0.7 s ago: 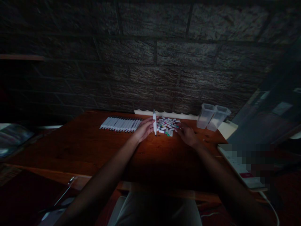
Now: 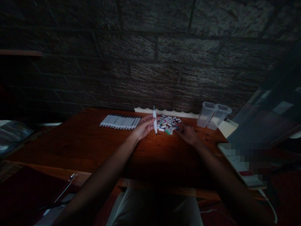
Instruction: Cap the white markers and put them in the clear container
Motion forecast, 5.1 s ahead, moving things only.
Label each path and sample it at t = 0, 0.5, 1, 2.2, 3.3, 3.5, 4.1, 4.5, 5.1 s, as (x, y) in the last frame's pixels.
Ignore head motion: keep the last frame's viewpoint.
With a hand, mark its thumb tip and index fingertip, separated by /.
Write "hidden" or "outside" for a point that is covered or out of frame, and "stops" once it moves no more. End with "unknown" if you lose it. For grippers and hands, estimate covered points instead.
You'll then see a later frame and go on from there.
right hand: (177, 130)/(175, 127) (176, 131)/(175, 129) (164, 133)/(163, 130) (165, 134)/(163, 130) (165, 134)/(164, 129) (166, 133)/(164, 129) (165, 135)/(163, 131) stops

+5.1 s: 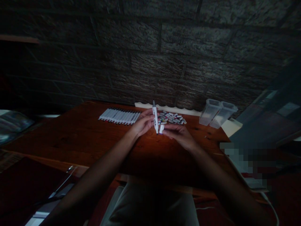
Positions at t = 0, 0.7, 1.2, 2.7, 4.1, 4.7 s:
white marker: (156, 118) (161, 132) (162, 133) (161, 130) (162, 130) (155, 116)
white cap with purple end: (162, 129) (178, 115) (177, 118) (175, 117) (173, 119) (175, 117)
left hand: (155, 117)/(156, 109) (163, 131)/(164, 125) (163, 133)/(165, 128) (160, 130)/(162, 124) (162, 130)/(164, 125) (156, 112)/(155, 107)
right hand: (163, 133)/(160, 127) (178, 120)/(178, 112) (176, 121)/(177, 117) (176, 122)/(177, 117) (172, 124)/(173, 118) (173, 122)/(174, 118)

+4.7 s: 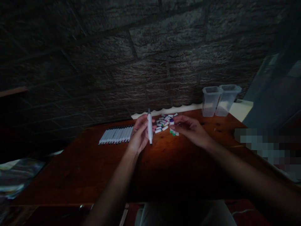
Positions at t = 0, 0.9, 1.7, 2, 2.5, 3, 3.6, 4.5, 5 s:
white marker: (150, 127) (151, 126) (154, 126) (162, 126) (156, 126) (159, 126) (167, 131) (166, 133) (169, 135)
white cap with purple end: (172, 122) (162, 139) (166, 131) (173, 121) (181, 112) (174, 117) (171, 120) (171, 120) (170, 126)
left hand: (150, 123)/(149, 117) (151, 125)/(149, 115) (152, 123)/(153, 115) (162, 130)/(160, 121) (161, 128)/(158, 122) (167, 134)/(169, 134) (171, 141)/(175, 135) (169, 137)/(174, 136) (170, 139)/(176, 132)
right hand: (172, 129)/(171, 123) (165, 144)/(162, 137) (169, 134)/(166, 128) (173, 126)/(173, 119) (180, 117)/(181, 112) (174, 124)/(175, 114) (173, 127)/(171, 120) (173, 126)/(172, 120) (173, 128)/(170, 122)

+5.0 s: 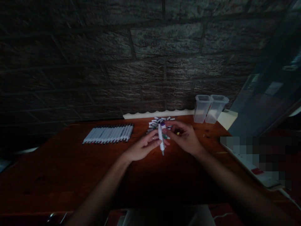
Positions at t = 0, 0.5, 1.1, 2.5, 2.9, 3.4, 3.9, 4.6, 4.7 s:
white marker: (161, 138) (156, 135) (154, 143) (149, 137) (153, 135) (157, 134) (173, 122) (183, 117) (184, 120)
white cap with purple end: (164, 129) (172, 118) (167, 125) (150, 151) (150, 151) (150, 151) (154, 148) (155, 131) (153, 132)
left hand: (162, 143)/(168, 135) (160, 139)/(165, 134) (161, 135)/(163, 140) (150, 127)/(151, 133) (157, 130)/(156, 133) (159, 133)/(159, 133) (155, 150)/(154, 149) (157, 136)/(157, 130) (157, 137)/(157, 131)
right hand: (166, 132)/(163, 125) (172, 122)/(171, 115) (169, 125)/(168, 124) (156, 153)/(155, 141) (162, 133)/(165, 134) (159, 138)/(165, 136) (174, 122)/(173, 121) stops

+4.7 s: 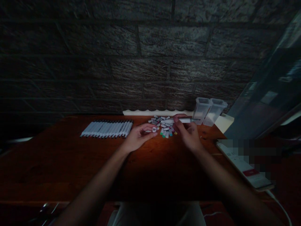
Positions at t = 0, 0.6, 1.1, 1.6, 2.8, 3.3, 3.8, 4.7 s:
white marker: (184, 121) (178, 126) (168, 130) (186, 118) (168, 127) (170, 125) (176, 122) (173, 123)
right hand: (175, 119)/(174, 119) (168, 126)/(167, 124) (164, 134)/(160, 128) (180, 120)/(179, 114) (162, 132)/(160, 131) (163, 129)/(163, 128) (176, 118)/(176, 115) (165, 128)/(165, 131)

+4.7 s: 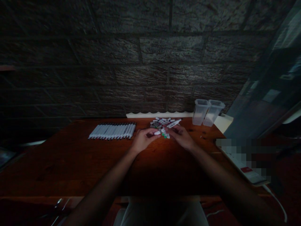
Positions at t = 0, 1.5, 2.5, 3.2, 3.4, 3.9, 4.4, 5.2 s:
white marker: (173, 124) (169, 127) (170, 129) (165, 126) (164, 128) (156, 133) (149, 130) (146, 133)
white cap with purple end: (157, 133) (162, 136) (144, 127) (155, 133) (155, 135) (152, 147) (147, 146) (148, 148)
left hand: (160, 136)/(160, 133) (161, 140)/(161, 138) (145, 125)/(146, 126) (158, 135)/(160, 130) (160, 136)/(161, 134) (152, 139)/(158, 136) (146, 136)/(153, 133) (146, 140)/(147, 133)
right hand: (165, 129)/(166, 131) (164, 132)/(163, 125) (167, 128)/(167, 131) (170, 126)/(169, 123) (168, 129)/(167, 124) (177, 118)/(174, 123) stops

